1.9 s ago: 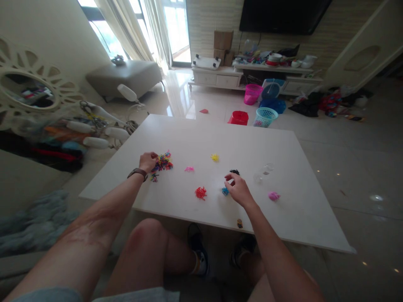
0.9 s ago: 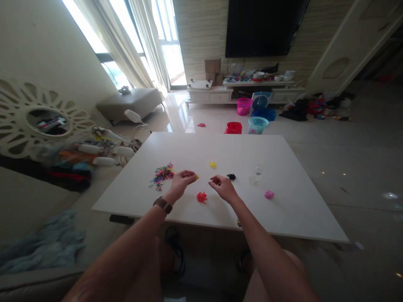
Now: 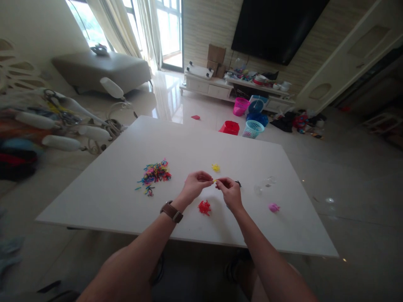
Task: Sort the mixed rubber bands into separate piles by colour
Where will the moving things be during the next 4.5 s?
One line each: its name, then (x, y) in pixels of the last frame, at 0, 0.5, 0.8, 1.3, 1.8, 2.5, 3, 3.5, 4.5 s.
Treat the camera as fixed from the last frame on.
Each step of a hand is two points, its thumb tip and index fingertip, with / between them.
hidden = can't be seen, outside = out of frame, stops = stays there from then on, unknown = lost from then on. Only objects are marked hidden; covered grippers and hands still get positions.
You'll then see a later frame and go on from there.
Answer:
yellow rubber band: (215, 181) (222, 183) (221, 178) (219, 165) hidden hidden hidden hidden hidden
yellow rubber band: hidden (202, 176) (201, 175) (201, 173) (201, 172) (219, 165) hidden hidden hidden
left hand: (215, 182)/(211, 179) (204, 177)/(200, 174) (203, 175)/(200, 173) (203, 173)/(199, 172) (202, 171)/(196, 172) (206, 171)/(199, 172) (204, 174)/(197, 173) (207, 174)/(200, 173) (161, 170)/(159, 168)
right hand: (216, 181)/(216, 181) (223, 181)/(223, 182) (222, 176)/(223, 178) (219, 163)/(220, 165) (203, 173)/(203, 173) (220, 164)/(221, 165) (250, 187)/(251, 185) (259, 184)/(254, 181) (274, 189)/(266, 185)

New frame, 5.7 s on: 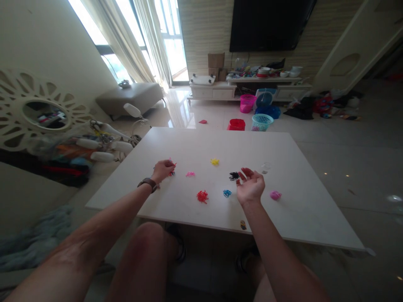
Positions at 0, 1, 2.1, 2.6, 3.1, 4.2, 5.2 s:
red rubber band: hidden (203, 171) (207, 176) (209, 175) (205, 173) (201, 191) hidden
left hand: (177, 167)/(175, 168) (205, 169)/(202, 170) (209, 177)/(206, 177) (210, 175)/(208, 176) (205, 176)/(204, 176) (200, 190)/(201, 191) (164, 182)/(165, 180)
right hand: (252, 172)/(247, 170) (212, 186)/(210, 185) (207, 175)/(209, 176) (209, 175)/(212, 173) (211, 187)/(209, 186) (207, 191)/(205, 193) (212, 190)/(211, 193)

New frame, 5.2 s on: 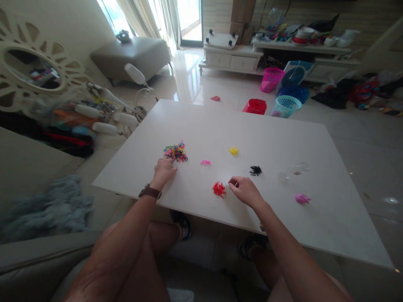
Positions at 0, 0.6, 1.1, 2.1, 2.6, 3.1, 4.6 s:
black rubber band: hidden hidden hidden hidden (188, 164) (226, 176) (239, 173)
left hand: (175, 167)/(176, 164) (173, 164)/(175, 162) (175, 167)/(178, 165) (176, 166)/(178, 164) (189, 164)/(190, 165) (228, 176)/(225, 176) (242, 174)/(237, 173)
right hand: (231, 184)/(229, 187) (230, 186)/(228, 189) (229, 188)/(227, 191) (228, 191)/(226, 194) (227, 189)/(225, 191) (225, 176)/(226, 176) (241, 173)/(239, 174)

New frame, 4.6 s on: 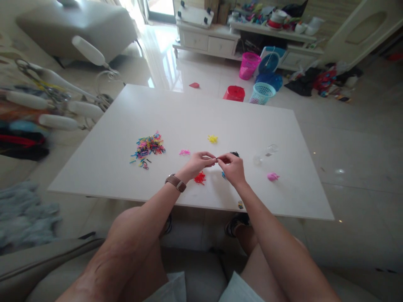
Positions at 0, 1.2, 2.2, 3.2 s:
black rubber band: (217, 159) (227, 156) hidden hidden
left hand: (219, 160)/(215, 159) (144, 163)/(146, 158) (165, 155)/(161, 151) (204, 164)/(202, 157)
right hand: (219, 159)/(217, 160) (227, 152)/(228, 152) (222, 156)/(222, 157) (217, 158)/(219, 159)

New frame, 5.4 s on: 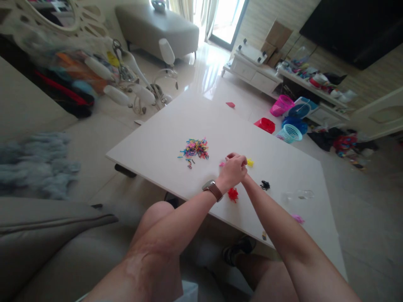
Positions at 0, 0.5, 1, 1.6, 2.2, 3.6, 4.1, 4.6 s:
black rubber band: hidden (205, 156) (216, 153) (246, 168) (260, 171) (258, 174) (273, 185) (276, 185)
blue rubber band: hidden hidden hidden hidden hidden (253, 178) (258, 187) (258, 198)

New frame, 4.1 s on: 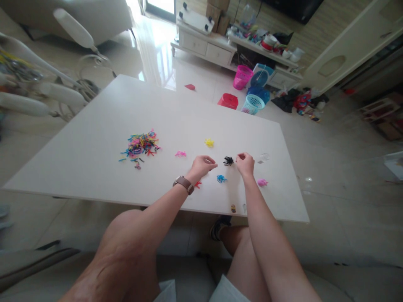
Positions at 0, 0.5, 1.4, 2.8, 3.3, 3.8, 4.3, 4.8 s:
blue rubber band: (217, 166) (222, 176) hidden hidden hidden hidden hidden hidden
left hand: (219, 166)/(216, 165) (222, 177)/(223, 175) (190, 156)/(192, 152) (148, 159)/(150, 156) (149, 151)/(147, 150) (160, 147)/(157, 146) unknown
right hand: (237, 156)/(236, 157) (237, 155)/(236, 155) (233, 155)/(232, 157) (227, 158)/(225, 160) (227, 159)/(225, 160) (224, 159)/(222, 161) (223, 161)/(221, 162) (217, 162)/(215, 163)

